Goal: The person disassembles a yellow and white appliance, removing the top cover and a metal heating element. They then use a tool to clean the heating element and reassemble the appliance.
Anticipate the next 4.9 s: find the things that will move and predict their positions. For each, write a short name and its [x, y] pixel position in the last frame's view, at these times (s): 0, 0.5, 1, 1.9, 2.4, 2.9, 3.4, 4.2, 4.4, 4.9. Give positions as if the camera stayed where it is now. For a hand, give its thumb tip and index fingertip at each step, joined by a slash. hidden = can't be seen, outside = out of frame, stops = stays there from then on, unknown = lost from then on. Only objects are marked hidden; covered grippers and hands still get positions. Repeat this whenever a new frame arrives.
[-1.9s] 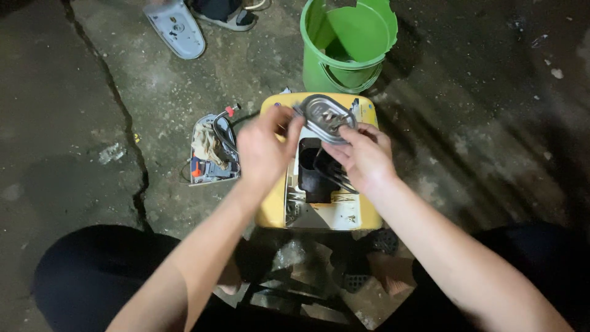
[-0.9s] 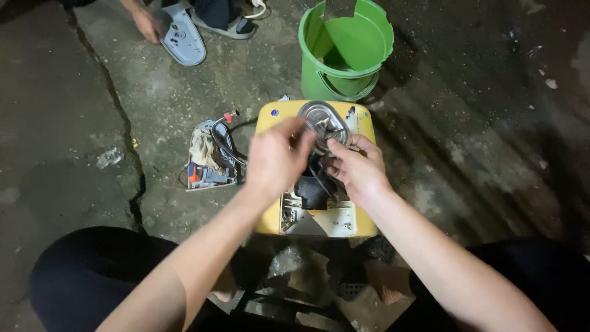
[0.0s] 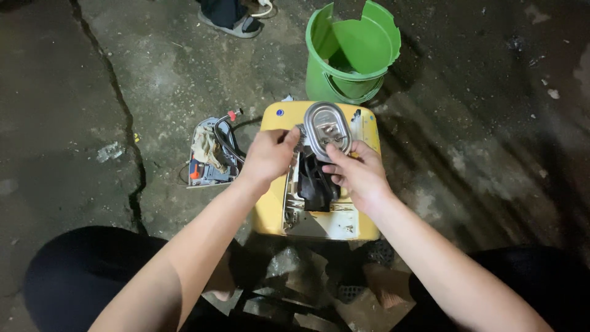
metal heating element with oval flange: [327, 134] [329, 148] [343, 150] [337, 135] [333, 137] [336, 145] [328, 136] [326, 129] [323, 131] [325, 136]
small metal scraping tool: [299, 132] [301, 133] [304, 133] [309, 139] [276, 125] [348, 114] [332, 135] [307, 164] [295, 163] [312, 165]
left hand: [302, 131]/[299, 138] [316, 151]/[301, 168] [307, 138]/[303, 130] [321, 146]/[308, 149] [284, 132]/[282, 127] [333, 123]/[334, 119] [319, 121]/[316, 124] [314, 164]/[312, 159] [307, 158]/[305, 153] [313, 160]/[312, 158]
right hand: [326, 145]/[336, 151] [348, 160]/[356, 153] [356, 139]/[359, 140] [347, 126]/[349, 128] [345, 128]/[347, 126] [350, 134]/[345, 126] [346, 127]/[340, 111] [340, 114]/[341, 108] [337, 114]/[338, 107] [334, 117]/[336, 108]

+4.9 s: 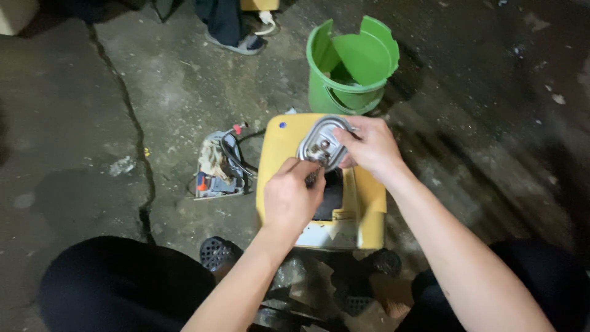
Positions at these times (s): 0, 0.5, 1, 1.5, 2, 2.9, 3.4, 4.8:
metal heating element with oval flange: [325, 145] [340, 144] [346, 147] [339, 124] [325, 142] [326, 144] [330, 153] [329, 138]
small metal scraping tool: [313, 172] hidden hidden hidden [277, 147] [301, 154] [338, 119] hidden
left hand: [314, 168]/[313, 166] [325, 132]/[319, 136] [336, 136]/[332, 135] [349, 144]/[347, 146] [271, 152]/[274, 152] [302, 159]/[302, 153] [335, 124]/[335, 119] [295, 184]/[312, 149]
right hand: [334, 126]/[336, 117] [342, 124]/[334, 124] [347, 127]/[338, 127] [348, 127]/[338, 125] [347, 123]/[341, 124] [346, 124]/[341, 124] [348, 127]/[342, 128] [373, 113]/[378, 98]

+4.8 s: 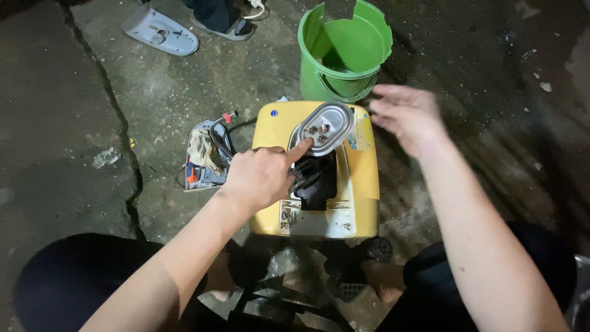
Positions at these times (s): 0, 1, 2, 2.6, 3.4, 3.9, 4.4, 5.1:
metal heating element with oval flange: [324, 131] [326, 135] [328, 141] [326, 144] [321, 145] [321, 139] [323, 136] [326, 132]
small metal scraping tool: hidden hidden hidden [325, 110] [293, 120] [285, 127] [297, 173] [293, 153]
left hand: [290, 179]/[307, 142] [292, 176]/[307, 149] [293, 183]/[310, 156] [326, 118]/[329, 111] [308, 129]/[310, 123] [299, 132]/[303, 125] [305, 173]/[306, 165] [303, 152]/[305, 147]
right hand: [369, 104]/[374, 88] [416, 141]/[413, 136] [357, 117]/[368, 92] [349, 123]/[338, 119] [336, 128]/[331, 116] [342, 120]/[334, 111] [337, 120]/[331, 113] [346, 113]/[345, 106]

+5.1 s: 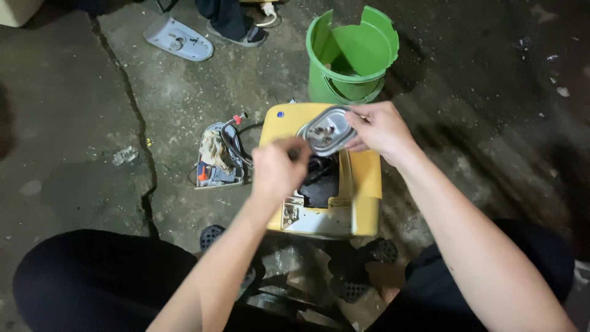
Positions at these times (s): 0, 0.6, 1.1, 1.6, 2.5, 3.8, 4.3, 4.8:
metal heating element with oval flange: [329, 133] [323, 126] [325, 131] [331, 144] [326, 136] [270, 117] [217, 92] [226, 132]
dirty beige rag: [212, 149] [212, 149] [212, 149] [212, 149] [212, 149] [212, 149] [211, 145] [197, 145]
left hand: [306, 151]/[308, 147] [342, 156]/[343, 155] [323, 174]/[322, 178] [332, 121]/[329, 119] [276, 146]/[271, 142] [241, 167]/[228, 153] [240, 167]/[225, 156] [200, 149]/[196, 150]
right hand: [347, 114]/[348, 108] [342, 118]/[339, 107] [345, 118]/[344, 109] [354, 128]/[347, 120] [345, 117]/[341, 109] [275, 90]/[284, 100] [231, 85]/[232, 84] [229, 129]/[233, 126]

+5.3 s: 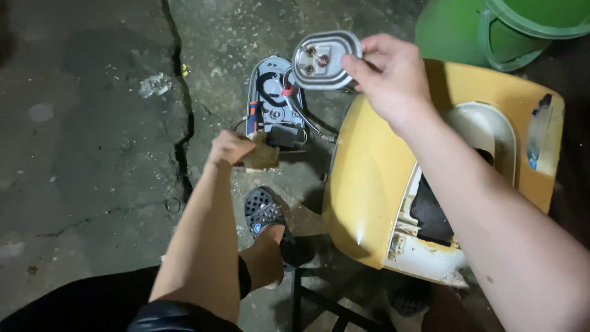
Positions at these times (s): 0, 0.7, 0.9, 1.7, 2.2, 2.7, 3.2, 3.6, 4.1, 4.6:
metal heating element with oval flange: [325, 62] [335, 81] [335, 81] [335, 87] [368, 61] [473, 22] [524, 27] [533, 52] [498, 67] [558, 8]
dirty beige rag: [260, 152] [247, 189] [247, 189] [247, 189] [247, 189] [247, 189] [247, 189] [247, 189] [263, 212] [215, 180]
grey plastic appliance cover: [277, 106] [277, 106] [277, 106] [280, 141] [283, 142] [283, 142] [283, 142] [277, 149] stops
black rubber gasket ring: [271, 89] [271, 89] [271, 89] [278, 136] [282, 142] [268, 114] hidden hidden hidden hidden
left hand: [250, 145]/[247, 149] [275, 127]/[270, 105] [277, 127]/[282, 113] [288, 152]/[288, 154] [294, 168]/[292, 166] [269, 118]/[267, 112] [283, 190]/[285, 186] [288, 196]/[291, 195] [271, 204]/[244, 194] [221, 138]/[188, 134]
right hand: [342, 61]/[348, 56] [355, 85]/[357, 77] [358, 86]/[360, 79] [358, 93]/[359, 86] [406, 49]/[398, 35] [515, 21]/[539, 6] [577, 41]/outside outside [543, 62]/[576, 39] outside

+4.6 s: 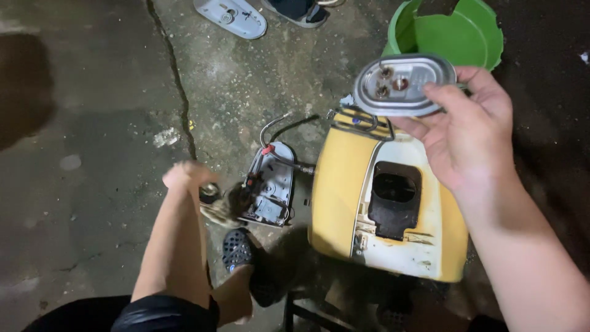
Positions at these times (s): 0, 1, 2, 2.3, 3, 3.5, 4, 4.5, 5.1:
metal heating element with oval flange: [402, 88] [423, 113] [401, 106] [422, 117] [458, 106] [442, 119] [447, 102] [486, 156] [476, 173]
dirty beige rag: [219, 207] [244, 179] stops
black rubber gasket ring: hidden hidden hidden hidden hidden hidden hidden [283, 163] [456, 185]
braided metal hose with red valve: [268, 149] [268, 140] [294, 135] [294, 135] [294, 135] [294, 135] [294, 135] [294, 135] hidden
left hand: [223, 177]/[195, 176] [279, 134]/[272, 143] [260, 212]/[256, 213] [275, 248]/[271, 238] [282, 243]/[272, 234] [296, 198]/[290, 190] [292, 181]/[290, 184] [287, 149]/[280, 151] [449, 167]/[456, 141]
right hand: [429, 89]/[445, 80] [453, 114]/[466, 99] [432, 112]/[442, 100] [452, 122]/[479, 96] [497, 116]/[518, 88] [484, 121]/[501, 94] [477, 118]/[491, 103] [523, 167]/[522, 150] [516, 169]/[510, 154]

